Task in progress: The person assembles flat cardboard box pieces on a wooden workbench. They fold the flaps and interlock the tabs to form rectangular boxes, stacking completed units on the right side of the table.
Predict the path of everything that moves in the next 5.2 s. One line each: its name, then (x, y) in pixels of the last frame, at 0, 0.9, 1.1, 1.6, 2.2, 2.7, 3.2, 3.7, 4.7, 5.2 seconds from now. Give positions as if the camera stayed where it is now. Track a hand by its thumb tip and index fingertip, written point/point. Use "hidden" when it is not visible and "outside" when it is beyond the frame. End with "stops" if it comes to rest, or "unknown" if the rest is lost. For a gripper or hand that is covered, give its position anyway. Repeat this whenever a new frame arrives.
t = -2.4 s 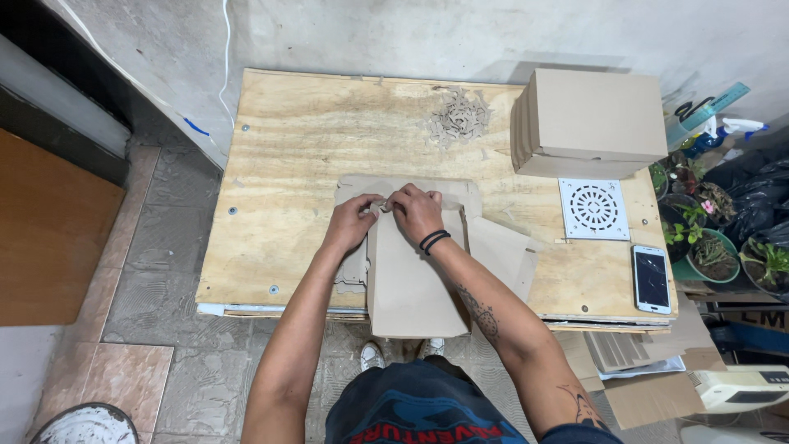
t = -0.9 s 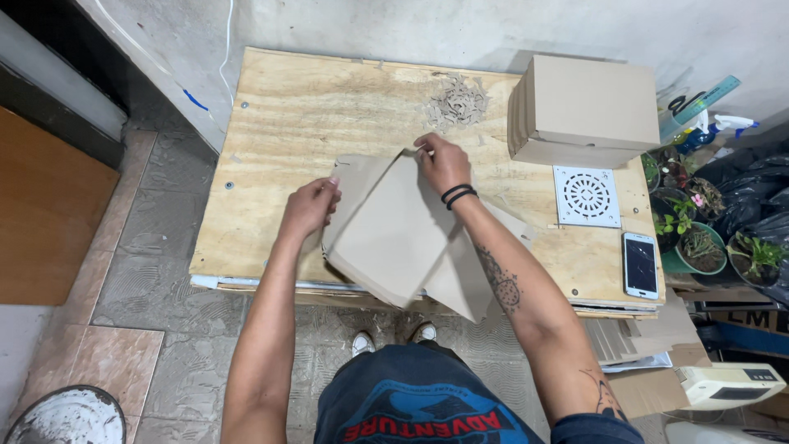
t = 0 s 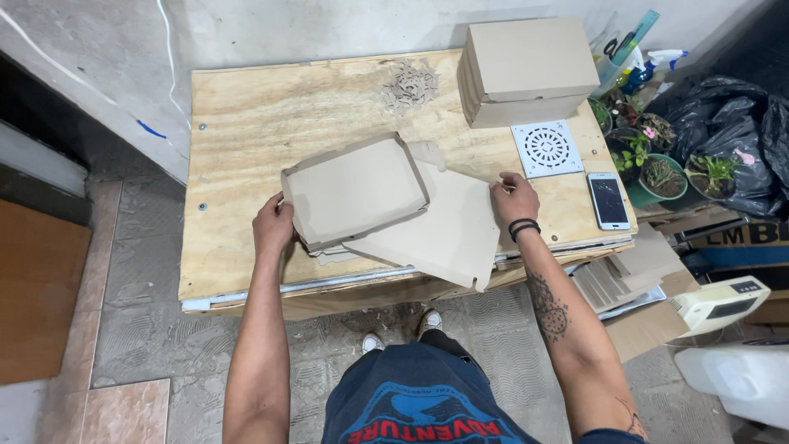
cardboard box lid: (355, 192) (242, 246) (223, 263) stops
cardboard box base: (438, 232) (381, 223) (373, 222) (378, 220) (393, 207) (396, 208) (389, 204) (379, 204) stops
left hand: (289, 206)/(287, 194) (168, 286)/(164, 276) (152, 310)/(145, 302) (226, 252)/(206, 236) (332, 189)/(337, 171) (336, 197)/(344, 187) (324, 200)/(325, 180) (317, 199)/(315, 182) (318, 188)/(332, 185) (329, 186)/(334, 178)
right hand: (495, 186)/(501, 176) (456, 169)/(459, 159) (446, 166)/(452, 157) (455, 175)/(458, 156) (453, 170)/(453, 153) (388, 187)/(372, 180) (364, 192)/(361, 183) (350, 187)/(334, 190) (346, 184)/(341, 187) (339, 185)/(335, 182)

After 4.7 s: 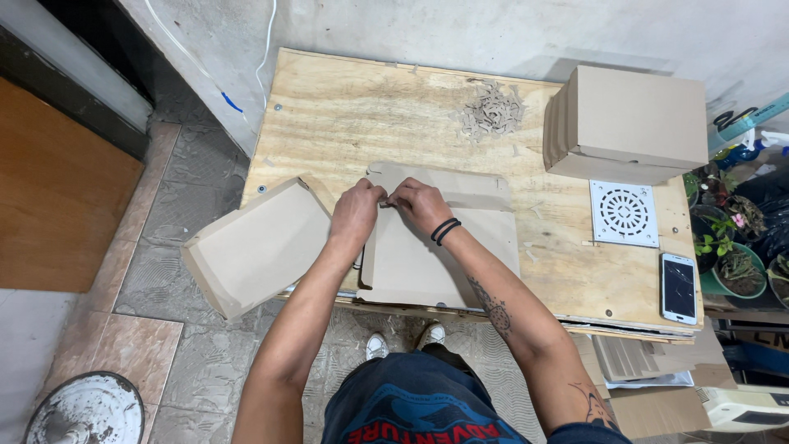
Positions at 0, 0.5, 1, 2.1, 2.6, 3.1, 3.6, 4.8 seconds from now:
cardboard box base: (438, 254) (437, 253) (420, 254) (427, 270) (437, 265) (434, 265) (433, 262) (423, 234)
left hand: (371, 199)/(385, 199) (382, 198)/(389, 191) (367, 209)/(360, 191) (396, 198)/(399, 183) (394, 200)/(403, 188) (395, 195)/(403, 196) (396, 193)/(403, 196) (367, 196)/(352, 174)
right hand: (399, 200)/(393, 201) (392, 199)/(388, 195) (404, 190)/(393, 180) (433, 200)/(421, 185) (423, 192)/(413, 195) (421, 193)/(414, 195) (422, 194)/(414, 190) (490, 194)/(484, 181)

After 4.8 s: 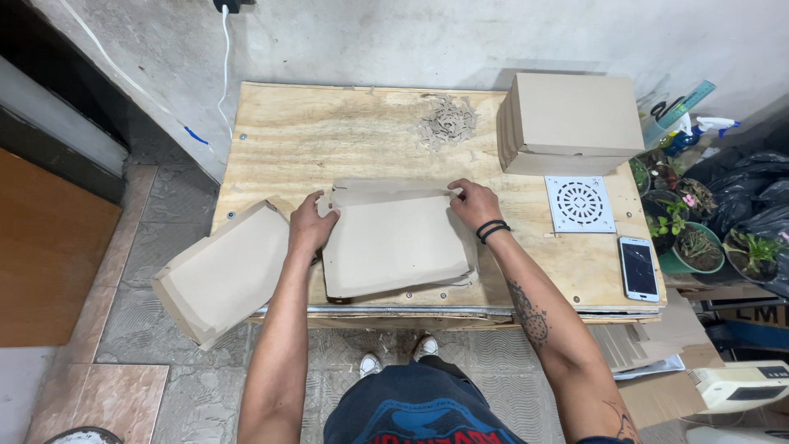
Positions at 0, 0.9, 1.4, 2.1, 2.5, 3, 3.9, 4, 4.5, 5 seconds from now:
cardboard box base: (396, 244) (420, 254) (421, 255) (421, 255) (420, 254) (399, 250) (414, 271) stops
left hand: (336, 212)/(321, 193) (356, 224)/(356, 205) (356, 225)/(355, 206) (361, 213)/(372, 208) (367, 210)/(373, 202) (331, 198)/(331, 197) (366, 213)/(370, 199) (367, 214)/(371, 199) (362, 216)/(366, 202) (363, 217)/(366, 205)
right hand: (455, 200)/(449, 187) (397, 220)/(388, 214) (386, 225)/(383, 218) (383, 212)/(379, 215) (380, 207)/(374, 205) (398, 181)/(388, 173) (429, 216)/(420, 197) (411, 218)/(404, 198) (402, 212)/(383, 206) (398, 214)/(385, 209)

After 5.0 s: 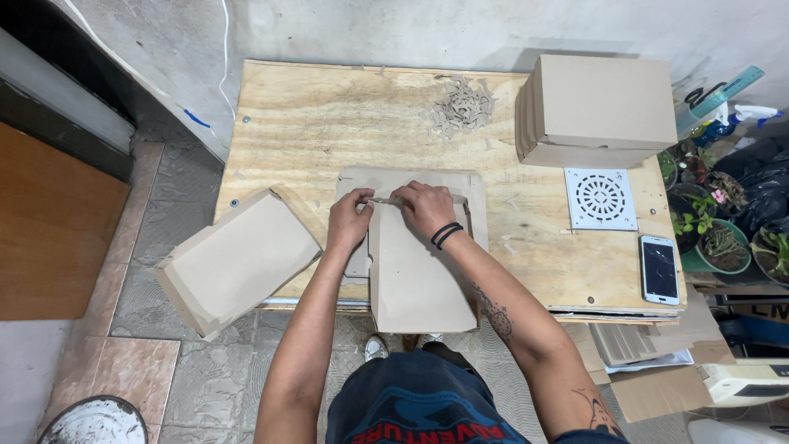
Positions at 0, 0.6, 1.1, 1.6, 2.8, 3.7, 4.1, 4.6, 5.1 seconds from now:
cardboard box lid: (239, 263) (239, 263) (239, 263) (239, 263) (241, 256) (248, 203) (396, 168) (419, 194) (408, 221)
cardboard box base: (422, 264) (420, 266) (421, 266) (420, 262) (396, 238) (413, 263) stops
left hand: (370, 205)/(374, 192) (368, 205)/(376, 196) (381, 199)/(389, 193) (375, 206)/(374, 194) (215, 258)/(195, 243) (166, 253)/(148, 237) (288, 201)/(284, 183) (350, 211)/(360, 195) (347, 238)/(352, 221)
right hand: (406, 203)/(393, 198) (404, 201)/(394, 203) (400, 201)/(392, 200) (397, 188)/(395, 189) (458, 195)/(455, 188) (368, 201)/(365, 182) (500, 161)/(463, 164) (487, 210)/(490, 193) (479, 233)/(478, 213)

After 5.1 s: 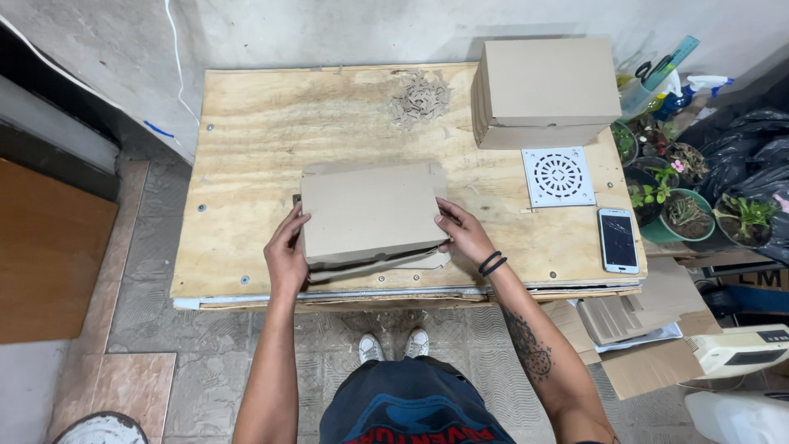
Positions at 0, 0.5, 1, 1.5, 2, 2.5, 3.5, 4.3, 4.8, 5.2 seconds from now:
cardboard box lid: (372, 213) (376, 207) (374, 209) (371, 209) (369, 211) (372, 197) (372, 197) (372, 189) (367, 180) (372, 180)
cardboard box base: (374, 264) (374, 264) (364, 268) (351, 269) hidden hidden hidden hidden hidden hidden
left hand: (305, 232)/(309, 215) (315, 227)/(313, 211) (305, 247)/(302, 210) (308, 224)/(296, 213) (316, 207)/(301, 206) (325, 219)/(319, 218) (315, 208)/(312, 221) (312, 212)/(312, 225) (314, 213)/(313, 226) (318, 215)/(316, 226)
right hand: (436, 218)/(437, 201) (442, 215)/(443, 203) (442, 223)/(446, 210) (440, 222)/(441, 212) (437, 223)/(439, 212) (403, 204)/(417, 177) (390, 212)/(401, 191) (386, 249)/(394, 244) (395, 237)/(400, 235) (394, 238)/(399, 238)

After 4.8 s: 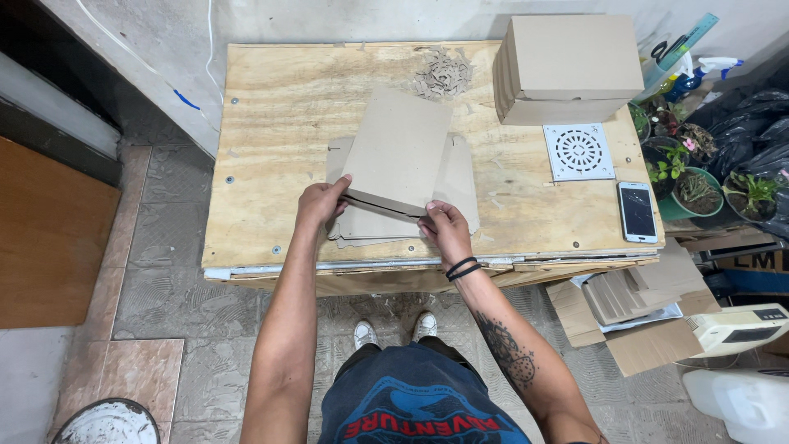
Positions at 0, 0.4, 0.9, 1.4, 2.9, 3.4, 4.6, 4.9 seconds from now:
cardboard box lid: (397, 150) (400, 152) (404, 154) (405, 148) (370, 145) (369, 144) stops
left hand: (349, 181)/(345, 196) (352, 183)/(347, 196) (354, 185)/(350, 200) (356, 185)/(352, 196) (346, 191)/(341, 204) (344, 193)/(342, 205) (340, 197)/(339, 203) (334, 185)/(335, 194)
right hand: (427, 205)/(429, 205) (424, 208)/(427, 209) (422, 212)/(421, 221) (424, 213)/(425, 219) (352, 205)/(361, 182) (352, 205)/(360, 181) (340, 205)/(347, 182) (348, 200)/(346, 183)

